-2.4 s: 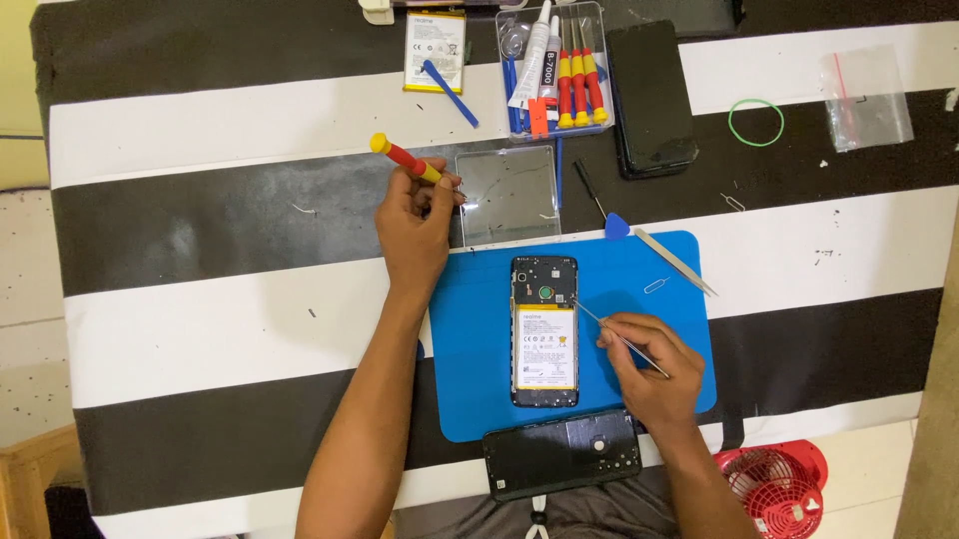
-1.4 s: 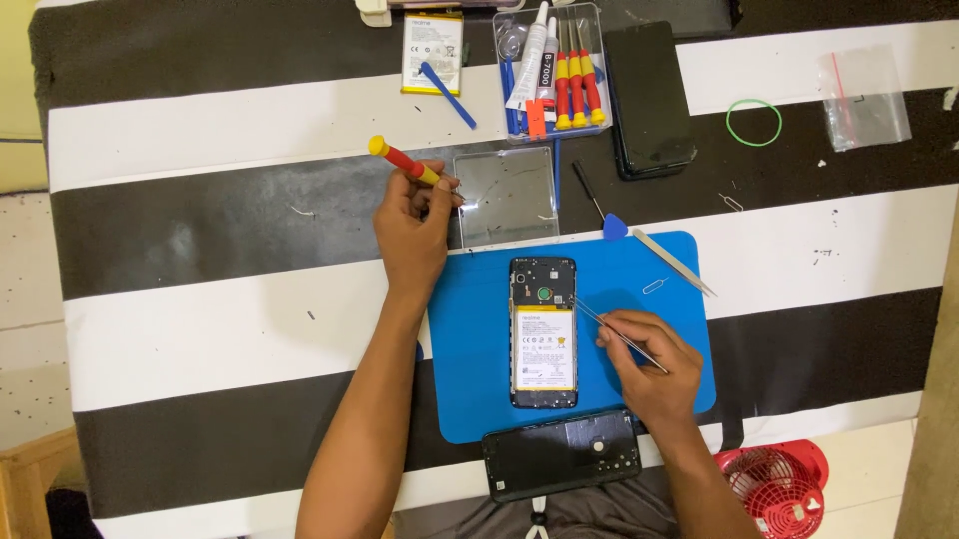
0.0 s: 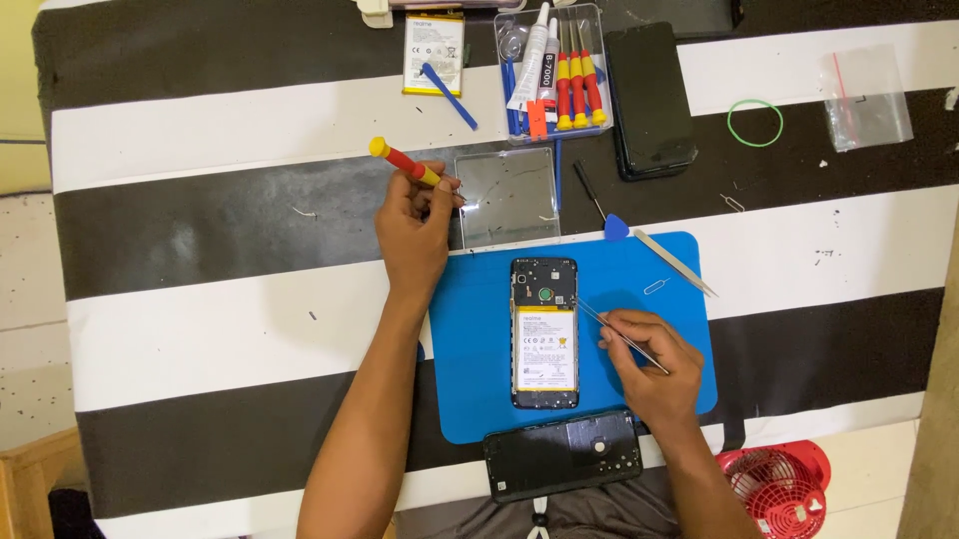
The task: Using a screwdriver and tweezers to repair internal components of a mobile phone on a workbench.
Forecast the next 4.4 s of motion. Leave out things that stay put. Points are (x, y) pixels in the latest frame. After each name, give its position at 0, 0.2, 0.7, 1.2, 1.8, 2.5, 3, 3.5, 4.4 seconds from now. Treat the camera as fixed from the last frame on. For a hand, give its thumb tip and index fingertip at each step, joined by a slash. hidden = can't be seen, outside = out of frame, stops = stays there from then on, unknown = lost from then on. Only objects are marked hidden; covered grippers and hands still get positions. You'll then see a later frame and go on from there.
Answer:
red and yellow screwdriver: (415, 169) (447, 188) (534, 288) stops
left hand: (444, 182)/(441, 166) (480, 204)/(478, 187) (558, 305)/(563, 291) stops

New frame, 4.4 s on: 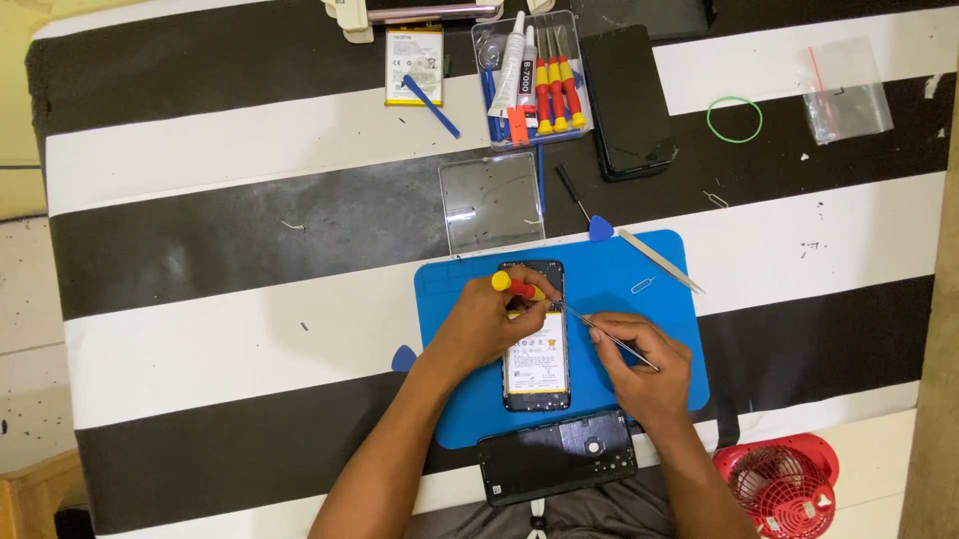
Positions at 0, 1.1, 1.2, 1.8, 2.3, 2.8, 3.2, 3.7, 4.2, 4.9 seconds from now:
red and yellow screwdriver: (526, 290) (527, 290) (529, 291) (571, 301) (584, 287) (590, 288) (583, 291) (588, 290) (582, 288) (596, 279)
thin metal tweezers: (613, 338) (613, 338) (614, 338) (624, 323) (634, 308) (646, 304) (642, 309) (642, 303) (626, 305) (639, 297)
left hand: (549, 308)/(553, 291) (549, 309)/(553, 292) (551, 305)/(553, 288) (567, 308)/(577, 292) (536, 293)/(544, 258) (459, 226)/(474, 215) stops
right hand: (598, 327)/(597, 325) (597, 328)/(597, 325) (599, 329)/(598, 324) (655, 300)/(634, 287) (576, 282)/(579, 267) (585, 294)/(601, 274) (581, 301)/(580, 283) (580, 300)/(595, 274) (568, 297)/(577, 270) (588, 289)/(613, 251)

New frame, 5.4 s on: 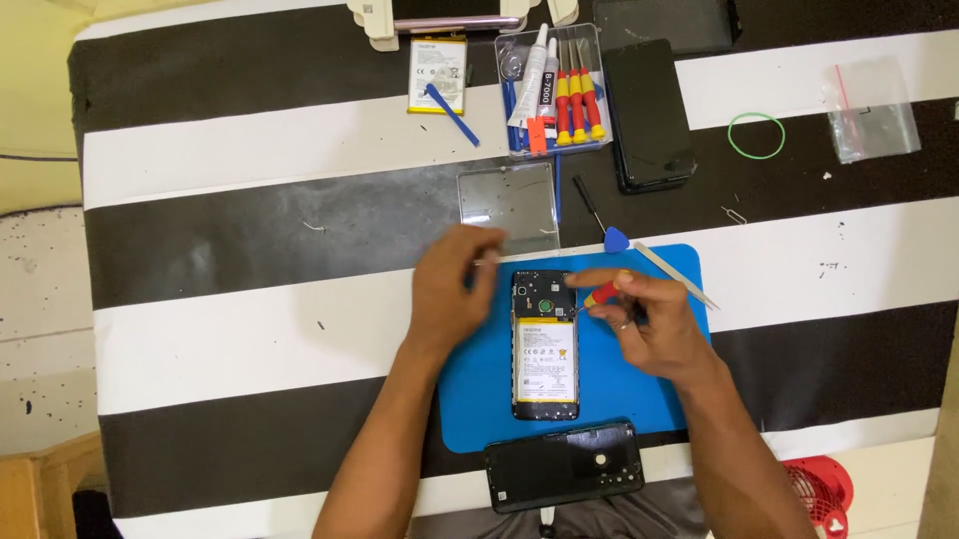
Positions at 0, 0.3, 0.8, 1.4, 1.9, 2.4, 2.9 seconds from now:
red and yellow screwdriver: (602, 295) (606, 290) (596, 300) (582, 296) (604, 298) (586, 302) (590, 303)
thin metal tweezers: (637, 311) (638, 307) (632, 313) (617, 311) (633, 315) hidden hidden
left hand: (496, 252)/(507, 239) (559, 308)/(571, 283) (563, 309)/(573, 272) (561, 312)/(567, 270) (559, 310)/(562, 257) (558, 306)/(561, 261) (559, 308)/(565, 268)
right hand: (587, 301)/(609, 272) (590, 295)/(624, 260) (584, 303)/(599, 278) (580, 304)/(583, 279) (595, 303)/(618, 270) (569, 310)/(574, 300) (588, 306)/(593, 289)

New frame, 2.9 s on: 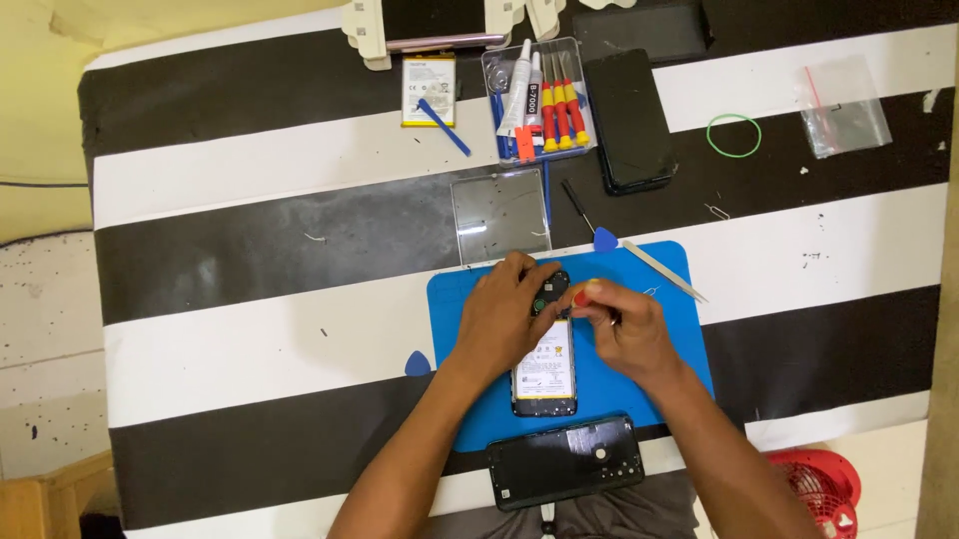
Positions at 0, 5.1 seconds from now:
red and yellow screwdriver: (581, 298) (330, 195)
left hand: (553, 305)/(556, 266) (349, 210)/(332, 190)

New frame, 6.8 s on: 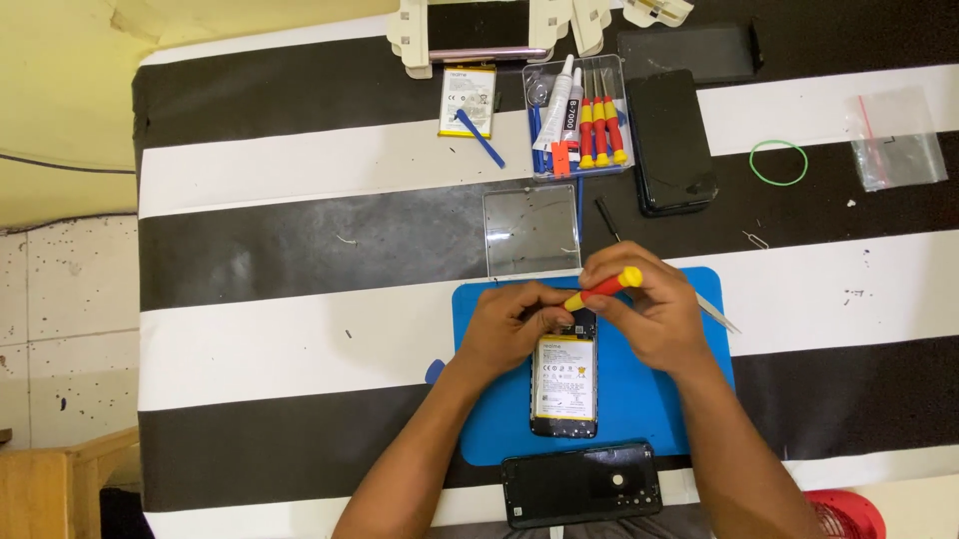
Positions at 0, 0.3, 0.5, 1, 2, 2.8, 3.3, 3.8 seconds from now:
red and yellow screwdriver: (598, 290) (675, 243) (684, 232) (661, 233) (647, 230) (586, 202) (535, 183) (536, 183)
left hand: (572, 311)/(573, 295) (531, 277)/(534, 276) (476, 251)/(488, 247) (466, 248)/(484, 247) (494, 260)/(508, 254) (487, 245)/(490, 230) stops
right hand: (584, 298)/(586, 279) (685, 237)/(678, 225) (694, 220)/(739, 176) (667, 220)/(701, 179) (655, 217)/(686, 181) (590, 200)/(613, 147) (545, 177)/(562, 129) (534, 181)/(551, 136)

